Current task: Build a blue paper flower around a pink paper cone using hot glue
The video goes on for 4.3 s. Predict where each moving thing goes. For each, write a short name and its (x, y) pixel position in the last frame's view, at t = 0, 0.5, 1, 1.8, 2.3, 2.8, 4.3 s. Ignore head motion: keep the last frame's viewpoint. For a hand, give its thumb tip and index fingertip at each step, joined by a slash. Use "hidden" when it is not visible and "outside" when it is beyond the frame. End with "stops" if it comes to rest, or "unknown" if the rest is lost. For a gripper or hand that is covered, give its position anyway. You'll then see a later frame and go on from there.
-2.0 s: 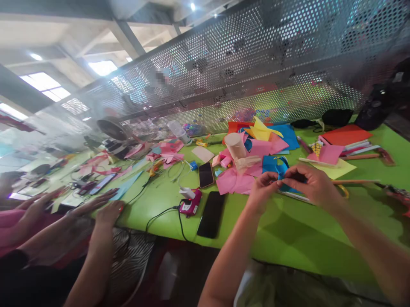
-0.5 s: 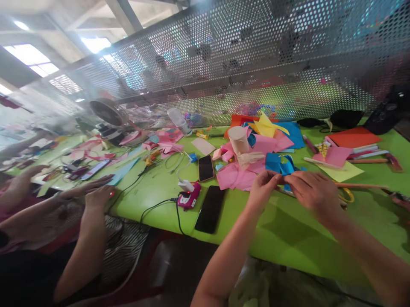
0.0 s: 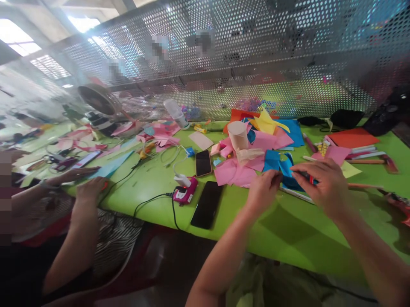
small blue paper petal: (304, 177) (295, 180) (295, 181) (294, 179) (290, 180) (287, 182) (290, 178)
right hand: (293, 173)/(290, 171) (289, 175)/(288, 178) (289, 175)/(288, 178) (284, 178)/(284, 176) (284, 176)/(285, 179) (284, 178)/(287, 180) (286, 176)/(288, 176)

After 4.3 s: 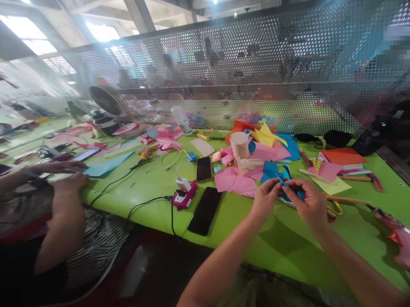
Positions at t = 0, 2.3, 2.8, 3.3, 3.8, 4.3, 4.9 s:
small blue paper petal: (288, 188) (290, 197) (368, 228) (334, 179) (317, 202) (296, 211) (296, 213)
pink hot glue gun: (396, 230) outside outside outside outside (370, 245) (361, 243)
left hand: (285, 183)/(284, 182) (301, 201)/(296, 201) (365, 224)/(378, 227) (328, 179)/(336, 178) (323, 204)/(320, 205) (290, 213)/(299, 201) (290, 212)/(299, 200)
right hand: (285, 186)/(286, 186) outside outside outside outside/(405, 250) (360, 257)/(346, 254) (347, 253)/(340, 259)

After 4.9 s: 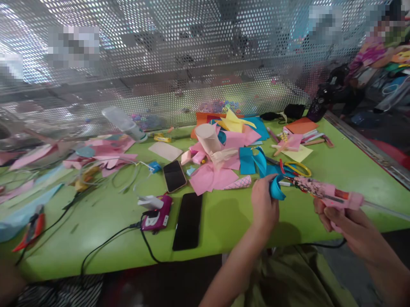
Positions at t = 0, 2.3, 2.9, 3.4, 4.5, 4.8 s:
small blue paper petal: (277, 188) (276, 189) (271, 185) (271, 184) (301, 202) (301, 207)
pink hot glue gun: (330, 195) (326, 198) (363, 167) (355, 177) stops
left hand: (271, 190)/(277, 176) (272, 190)/(277, 177) (273, 188)/(274, 177) (278, 182)/(276, 182) (291, 192)/(295, 190) (296, 199)/(291, 195)
right hand: (322, 208)/(318, 214) (320, 208)/(324, 224) (353, 167)/(345, 174) (355, 177)/(362, 182) (295, 195)/(296, 198) (294, 199)/(293, 201)

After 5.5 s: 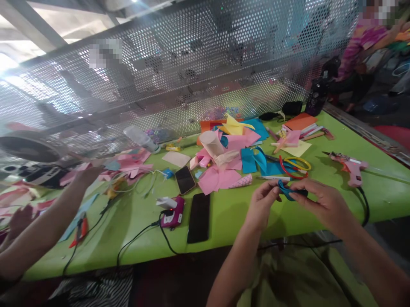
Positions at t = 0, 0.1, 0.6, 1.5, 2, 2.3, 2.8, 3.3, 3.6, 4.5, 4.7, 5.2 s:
small blue paper petal: (288, 191) (287, 191) (280, 189) (280, 193) (288, 195) (288, 195) (288, 196) (292, 196) (292, 194) (287, 191) (284, 190) (287, 190)
left hand: (281, 187)/(283, 184) (283, 189)/(281, 186) (280, 189)/(272, 185) (275, 191)/(275, 193) (275, 195)/(277, 197) (275, 196)/(277, 199) (274, 193)/(273, 187) (281, 193)/(277, 195) (281, 192)/(277, 194) (283, 190)/(276, 186) (287, 193)/(280, 187) (283, 187)/(281, 184)

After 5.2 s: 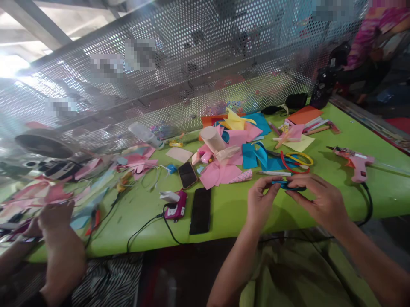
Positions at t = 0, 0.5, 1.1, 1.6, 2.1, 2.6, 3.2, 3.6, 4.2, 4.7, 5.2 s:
small blue paper petal: (286, 185) (283, 175) (272, 154) (270, 159) (272, 162) (274, 163) (273, 163) (276, 165) (271, 163) stops
left hand: (282, 183)/(281, 179) (285, 179)/(279, 175) (278, 154)/(269, 156) (274, 158)/(269, 163) (275, 160)/(269, 165) (275, 161)/(270, 165) (273, 160)/(269, 164) (275, 162)/(272, 166) (275, 162)/(268, 165) (279, 164)/(268, 167) (273, 158)/(269, 164)
right hand: (290, 188)/(289, 188) (285, 178)/(287, 179) (275, 153)/(276, 151) (271, 158)/(272, 158) (272, 158)/(273, 158) (273, 155)/(274, 157) (275, 153)/(275, 156) (273, 154)/(273, 156) (271, 158)/(272, 160) stops

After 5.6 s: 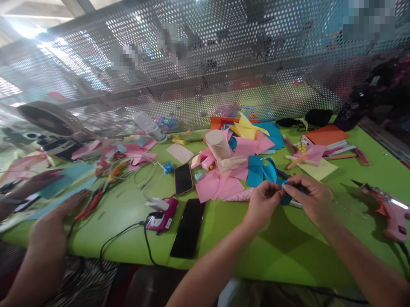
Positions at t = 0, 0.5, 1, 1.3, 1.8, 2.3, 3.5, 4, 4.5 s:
right hand: (284, 185)/(286, 187) (282, 185)/(283, 187) (282, 185)/(284, 187) (284, 184)/(286, 189) (282, 185)/(283, 187) (288, 180)/(287, 184) (297, 172)/(293, 173) (297, 174)/(298, 182) (282, 186)/(285, 187)

